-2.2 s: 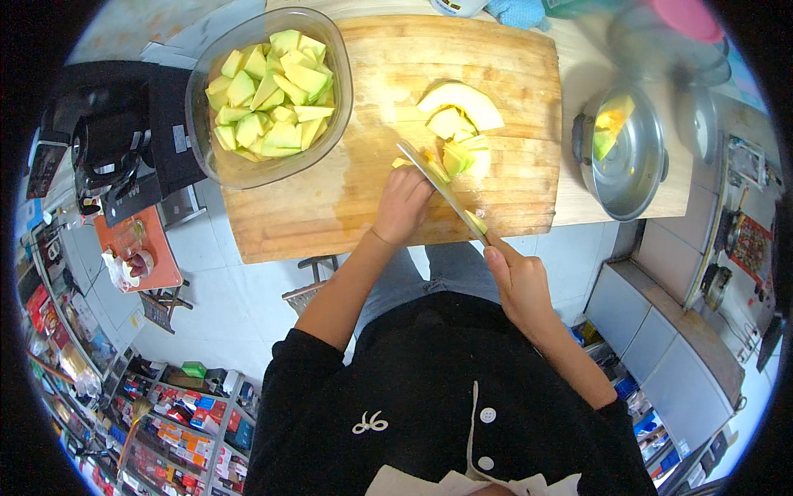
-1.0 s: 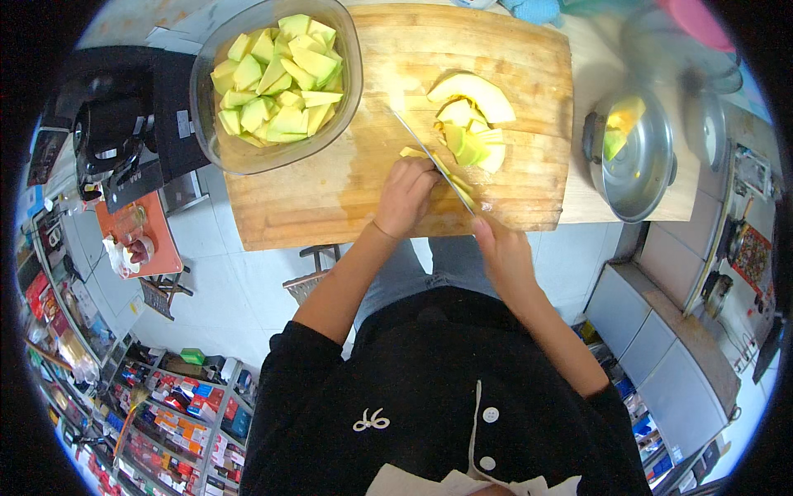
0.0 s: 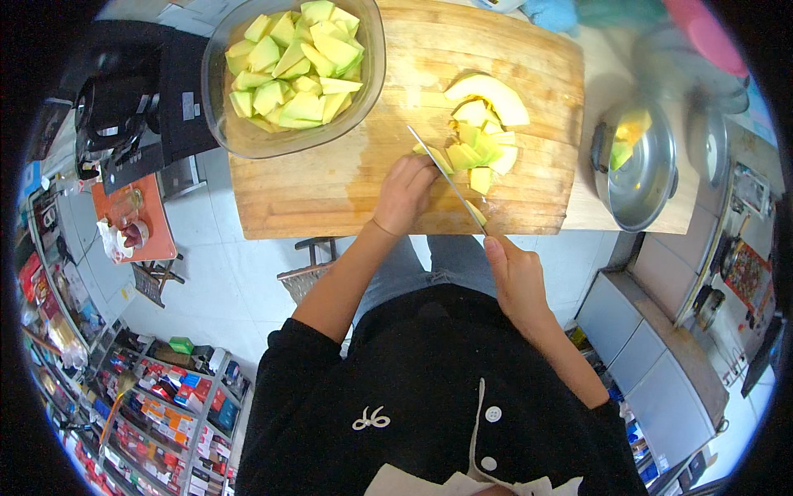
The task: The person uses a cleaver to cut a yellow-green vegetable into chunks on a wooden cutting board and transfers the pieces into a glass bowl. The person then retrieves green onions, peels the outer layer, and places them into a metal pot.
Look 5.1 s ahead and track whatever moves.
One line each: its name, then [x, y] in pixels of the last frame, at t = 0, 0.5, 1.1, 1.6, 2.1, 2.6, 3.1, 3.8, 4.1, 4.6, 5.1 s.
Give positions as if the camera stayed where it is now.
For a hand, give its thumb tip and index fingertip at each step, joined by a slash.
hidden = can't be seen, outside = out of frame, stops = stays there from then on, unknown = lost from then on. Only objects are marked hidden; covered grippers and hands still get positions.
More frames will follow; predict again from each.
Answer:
steel cleaver with wooden handle: [452, 186] [455, 184] [530, 169] [519, 176] [526, 177] [516, 176] [480, 196] [521, 202] [496, 202] [397, 111] [489, 143]
pile of yellow-green squash chunks: [483, 143] [483, 143] [483, 143] [483, 143] [483, 143] [483, 143] [483, 143] [493, 152] [504, 157] [346, 52] hidden
left hand: [431, 179]/[437, 170] [431, 178]/[436, 171] [442, 183]/[446, 173] [443, 134]/[444, 127] [441, 143]/[440, 134] [348, 163]/[343, 160] [507, 258]/[524, 204] [493, 168]/[488, 128] [519, 191]/[520, 147] [373, 71]/[337, 32] [405, 145]/[406, 108]
right hand: [483, 238]/[485, 231] [491, 235]/[486, 235] [556, 220]/[531, 253] [548, 232]/[522, 248] [557, 229]/[539, 261] [543, 232]/[528, 228] [521, 248]/[536, 204] [525, 240]/[514, 257] [488, 234]/[477, 250] [420, 182]/[412, 214] [499, 200]/[483, 218]

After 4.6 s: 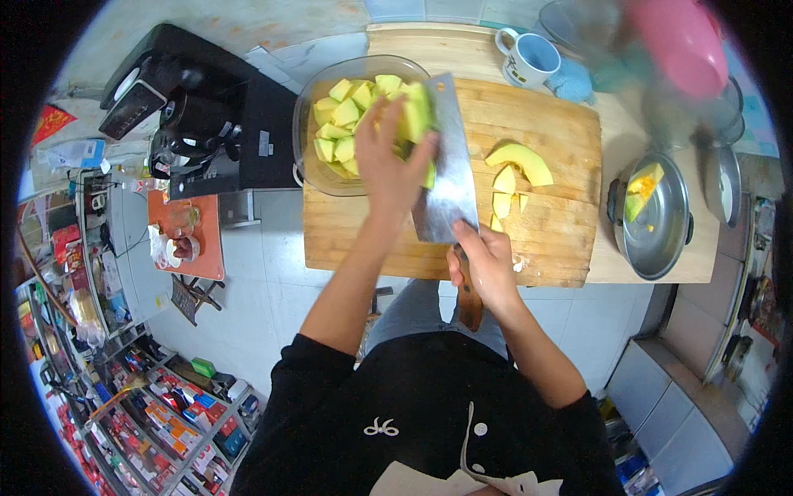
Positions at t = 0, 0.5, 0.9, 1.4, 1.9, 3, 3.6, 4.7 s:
steel cleaver with wooden handle: [449, 171] [519, 200] [539, 188] [538, 256] [539, 256] [501, 242] [475, 218] [541, 259]
left hand: [432, 139]/[407, 104] [453, 197]/[456, 169] [410, 173]/[414, 141] [500, 221]/[510, 204] [473, 217]/[474, 211] [451, 211]/[451, 203] [448, 207]/[446, 204] [502, 217]/[495, 186]
right hand: [464, 227]/[455, 253] [526, 247]/[513, 263] [543, 248]/[529, 263] [535, 292]/[529, 307] [538, 292]/[530, 308] [497, 296]/[490, 311] [471, 268]/[464, 281] [532, 297]/[528, 306]

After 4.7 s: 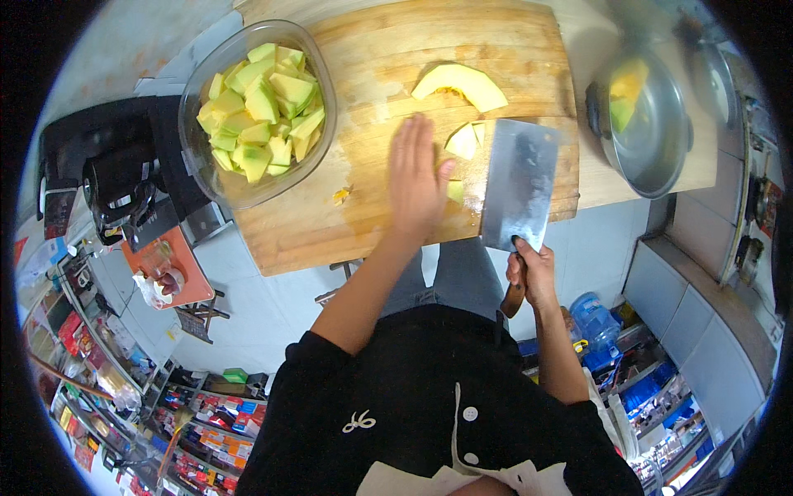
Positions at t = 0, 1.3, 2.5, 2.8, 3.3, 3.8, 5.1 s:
steel cleaver with wooden handle: [518, 192] [572, 170] [511, 197] [516, 204] [507, 183] [477, 175] [448, 142]
curved yellow-green squash slice: [462, 81] [472, 85] [436, 141] [440, 151] [461, 177] [465, 175] hidden
left hand: [455, 157]/[436, 124] [470, 93]/[475, 63] [427, 132]/[417, 95] [435, 159]/[408, 118] [461, 200]/[431, 170] [459, 208]/[472, 191] [461, 190]/[470, 172]
right hand: [517, 239]/[515, 251] [572, 233]/[565, 250] [550, 245]/[530, 245] [552, 257]/[543, 239] [531, 241]/[527, 216] [509, 232]/[520, 199] [498, 196]/[497, 170]

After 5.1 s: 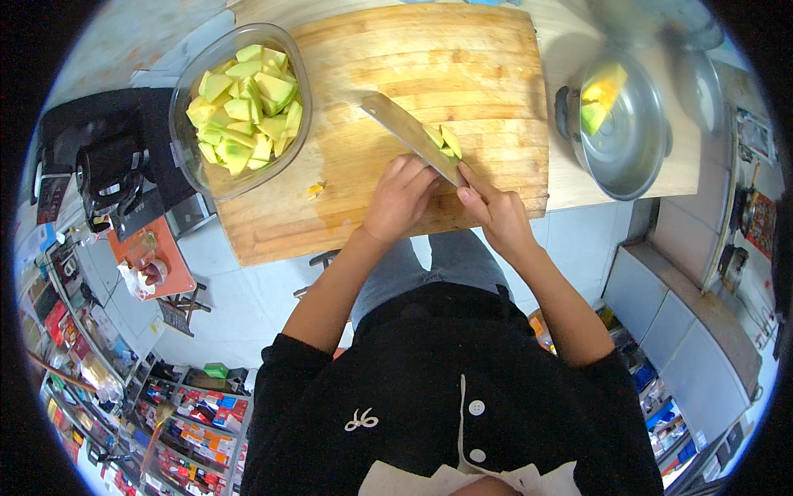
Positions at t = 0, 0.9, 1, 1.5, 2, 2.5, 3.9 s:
steel cleaver with wooden handle: [419, 141] [417, 148] [411, 138] [418, 148] [413, 149] [440, 201] [418, 174]
left hand: [431, 187]/[438, 170] [432, 189]/[436, 170] [429, 192]/[434, 173] [430, 191]/[433, 176] [426, 192]/[431, 176] [416, 191]/[425, 173] [408, 194]/[413, 181]
right hand: [465, 194]/[465, 169] [461, 201]/[468, 178] [454, 195]/[459, 172] [452, 207]/[459, 183] [451, 198]/[453, 185] [481, 259]/[487, 235] [455, 231]/[459, 210]

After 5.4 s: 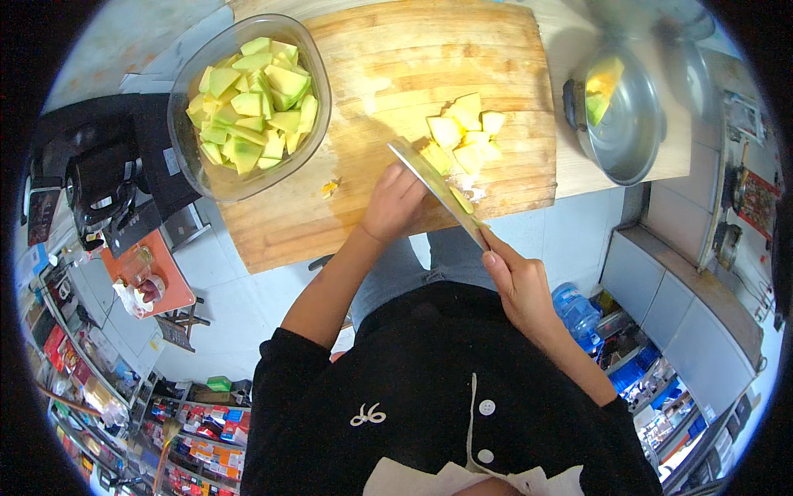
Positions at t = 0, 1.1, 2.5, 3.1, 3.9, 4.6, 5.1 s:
steel cleaver with wooden handle: [441, 196] [479, 136] [424, 178] [422, 168] [434, 179] [437, 187] [445, 150]
right hand: [484, 254]/[485, 234] [520, 190]/[510, 229] [461, 227]/[467, 204] [461, 221]/[464, 198] [478, 238]/[476, 220] [482, 249]/[472, 238] [483, 196]/[473, 236]

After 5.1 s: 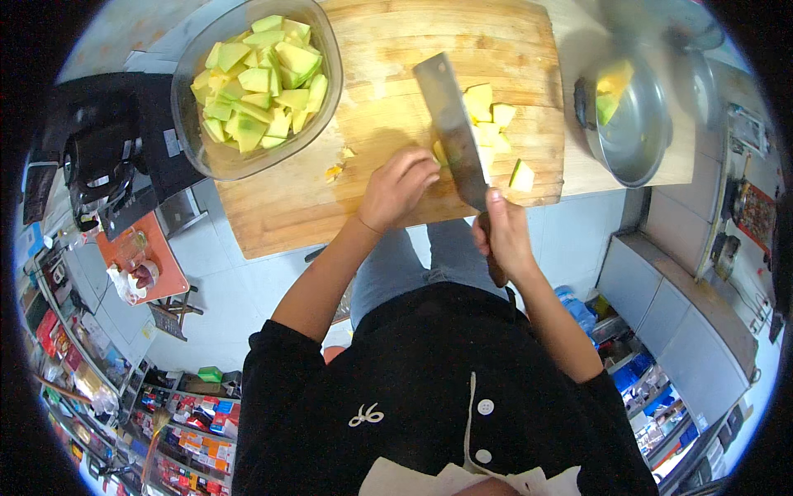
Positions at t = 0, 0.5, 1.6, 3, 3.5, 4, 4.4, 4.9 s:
steel cleaver with wooden handle: [455, 139] [473, 151] [526, 201] [388, 65] [358, 73] [509, 141] [448, 119] [430, 163]
pile of yellow-green squash chunks: [486, 124] [486, 124] [469, 128] [256, 73] hidden hidden hidden hidden
left hand: [430, 176]/[437, 165] [489, 179]/[491, 168] [462, 135]/[461, 106] [257, 67]/[238, 55] [258, 75]/[251, 45] [480, 97]/[475, 64] [446, 89]/[429, 47] [342, 188]/[337, 162]
right hand: [492, 188]/[480, 228] [516, 213]/[532, 182] [529, 250]/[515, 263] [420, 116]/[417, 153] [398, 138]/[387, 164] [508, 184]/[498, 200] [448, 186]/[446, 212] [460, 203]/[462, 218]

